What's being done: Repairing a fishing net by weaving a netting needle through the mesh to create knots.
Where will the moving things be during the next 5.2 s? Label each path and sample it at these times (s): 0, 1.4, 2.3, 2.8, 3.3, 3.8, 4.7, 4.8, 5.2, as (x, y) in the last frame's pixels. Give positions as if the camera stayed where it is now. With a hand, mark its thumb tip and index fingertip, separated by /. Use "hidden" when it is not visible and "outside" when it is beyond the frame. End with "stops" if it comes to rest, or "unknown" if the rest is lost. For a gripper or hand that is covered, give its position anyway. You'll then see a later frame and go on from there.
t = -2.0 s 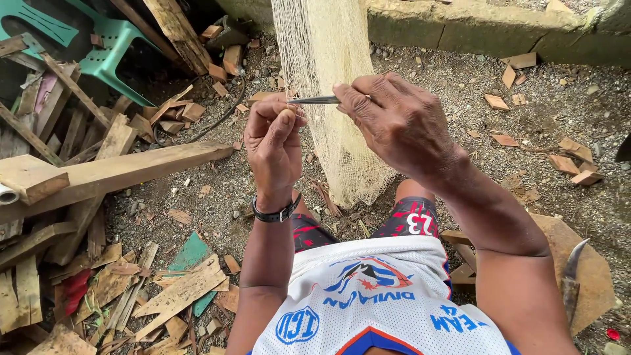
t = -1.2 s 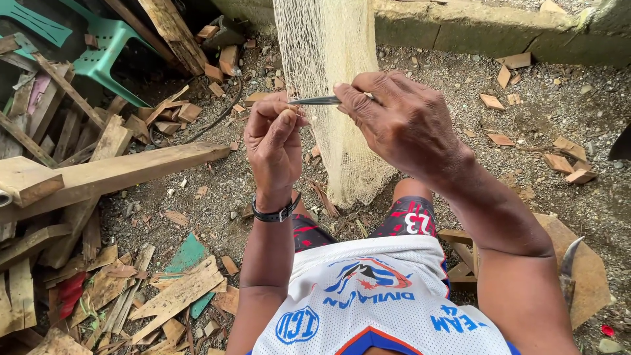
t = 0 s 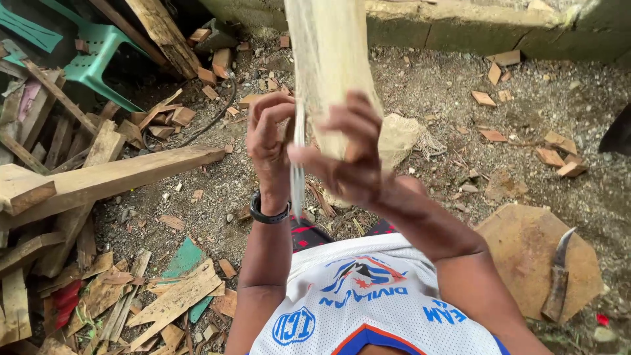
grey netting needle: (297, 177) (297, 234) (318, 109) (260, 99) (300, 98) (297, 123) (302, 104) (304, 99) (303, 94)
pale yellow fishing net: (335, 79) (329, 106) (325, 84) (342, 61) (321, 110) (327, 126) (320, 114) stops
left hand: (296, 116)/(302, 110) (285, 143)/(288, 143) (277, 117)/(282, 118) (289, 116)/(292, 106) (283, 110)/(282, 107) (278, 111)/(278, 109) (275, 113)/(273, 112) stops
right hand: (299, 161)/(299, 155) (299, 230)/(295, 221) (329, 113)/(327, 102) (276, 109)/(270, 87) (321, 82)/(309, 78) (309, 112)/(305, 108) (322, 100)/(305, 91) (324, 98)/(308, 86) (324, 93)/(307, 82)

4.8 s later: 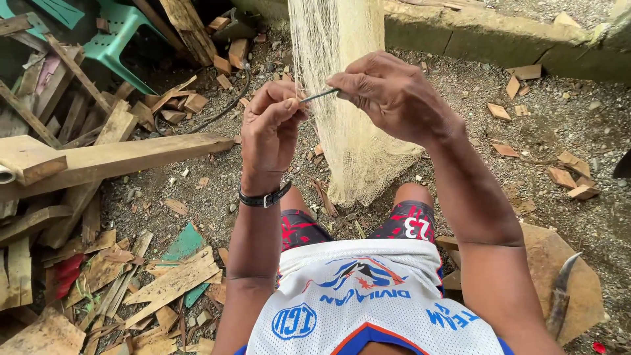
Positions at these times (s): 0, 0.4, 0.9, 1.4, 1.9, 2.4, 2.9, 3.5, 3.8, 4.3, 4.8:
grey netting needle: (323, 94) (324, 88) (324, 89) (291, 122) (466, 177) (341, 123) (383, 87) (407, 139) (344, 183) (333, 193) (362, 187)
pale yellow fishing net: (340, 110) (336, 108) (337, 109) (353, 59) (357, 90) (362, 83) (344, 114) (350, 86) (361, 91) (352, 91) (334, 113)
left hand: (295, 104)/(293, 104) (294, 106)/(290, 107) (299, 107)/(295, 109) (310, 113)/(318, 112) (312, 91)/(318, 94) (304, 101)/(309, 101) (309, 100)/(308, 102) (309, 98)/(306, 102) (308, 102)/(311, 106) (311, 117)/(312, 118) (325, 72)/(325, 79)
right hand: (344, 94)/(329, 81) (345, 89)/(328, 76) (344, 90)/(328, 77) (307, 122)/(293, 95) (460, 179)/(457, 165) (322, 117)/(317, 101) (337, 68)/(337, 64) (367, 119)/(366, 95) (334, 157)/(326, 143) (326, 174)/(317, 161) (336, 167)/(329, 162)

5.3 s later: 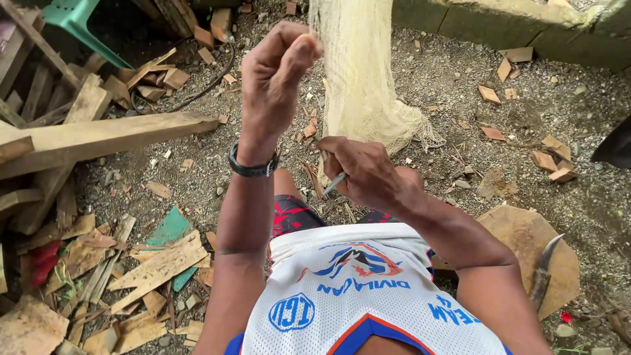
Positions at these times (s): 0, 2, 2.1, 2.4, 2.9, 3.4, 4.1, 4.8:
grey netting needle: (335, 182) (349, 174) (348, 173) (345, 173) (338, 171) (338, 171) (338, 171) hidden
pale yellow fishing net: (357, 79) (368, 95) (361, 81) (356, 51) (356, 53) (341, 24) (316, 27) (306, 34)
curved knife with wooden handle: (542, 273) (568, 257) (573, 260) (555, 250) (422, 88) (354, 44) (243, 66) (178, 120)
left hand: (307, 50)/(319, 56) (234, 87)/(260, 71) (243, 72)/(273, 65) (253, 61)/(272, 63) (274, 61)/(305, 54) (316, 59)/(351, 45) (332, 65)/(357, 45) (329, 63)/(354, 48)
right hand: (334, 161)/(321, 150) (552, 256)/(574, 267) (550, 257)/(567, 267) (536, 249)/(550, 258) (403, 120)/(395, 117) (371, 70)/(365, 82) (379, 53)/(363, 82) (372, 55)/(357, 90)

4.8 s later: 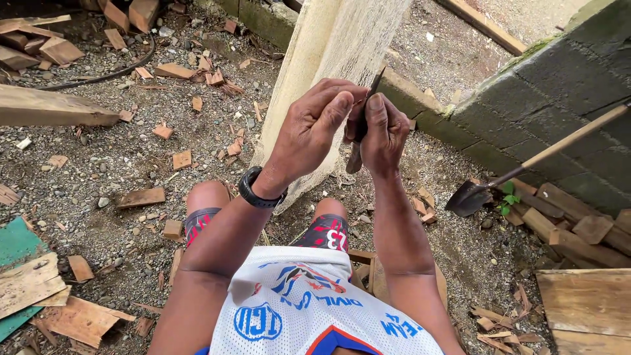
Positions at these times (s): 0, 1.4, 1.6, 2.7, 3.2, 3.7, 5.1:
grey netting needle: hidden hidden hidden (323, 285) (295, 221) (277, 229) (337, 275)
pale yellow fishing net: (330, 64) (353, 84) (354, 92) (347, 117) (353, 109) (349, 110) (329, 103)
curved knife with wooden handle: (365, 116) (438, 281) (449, 296) stops
left hand: (347, 94)/(367, 88) (290, 64)/(308, 61) (297, 65)/(314, 62) (329, 66)/(340, 49) (326, 62)/(335, 45) (318, 68)/(321, 52) (250, 55)/(241, 53)
right hand: (374, 98)/(347, 122) (422, 279)/(429, 288) (427, 256)/(437, 252) (301, 271)/(300, 257) (259, 307)/(216, 292) (231, 314)/(196, 305) (328, 267)/(302, 252)

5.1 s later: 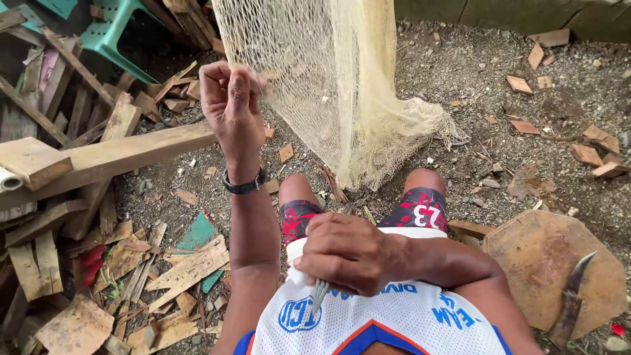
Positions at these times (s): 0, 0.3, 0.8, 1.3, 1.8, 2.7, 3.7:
grey netting needle: (319, 294) (353, 263) (366, 138) (288, 115) (305, 118) (306, 121) (343, 113)
pale yellow fishing net: (340, 89) (339, 87) (335, 86) (332, 79) (339, 78) (346, 78) (339, 111)
left hand: (239, 77)/(234, 77) (231, 78)/(229, 89) (235, 91)/(236, 95) (239, 101)/(240, 102) (249, 97)/(248, 100) (257, 101)/(260, 102) (277, 95)/(275, 102)
right hand: (319, 282)/(295, 266) (338, 263)/(324, 246) (363, 155)/(362, 143) (298, 125)/(289, 112) (305, 128)/(302, 111) (307, 130)/(308, 109) (351, 123)/(340, 114)

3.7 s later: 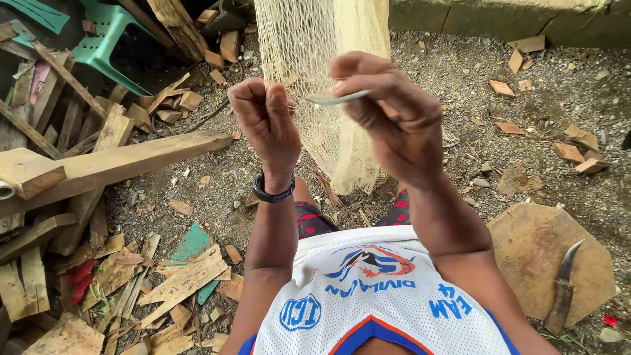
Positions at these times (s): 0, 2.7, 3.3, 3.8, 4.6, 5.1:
grey netting needle: (339, 98) (378, 14) (296, 85) (283, 101) (429, 60) (335, 116)
pale yellow fishing net: (333, 104) (333, 94) (319, 108) (318, 54) (324, 64) (326, 80)
left hand: (275, 89)/(272, 96) (254, 97)/(254, 102) (248, 102)/(248, 105) (260, 97)/(259, 101) (267, 86)/(271, 87) (263, 88)/(261, 90)
right hand: (347, 107)/(336, 99) (399, 18)/(389, 21) (302, 83)/(296, 80) (317, 130)/(301, 82) (433, 72)/(415, 60) (321, 133)/(319, 124)

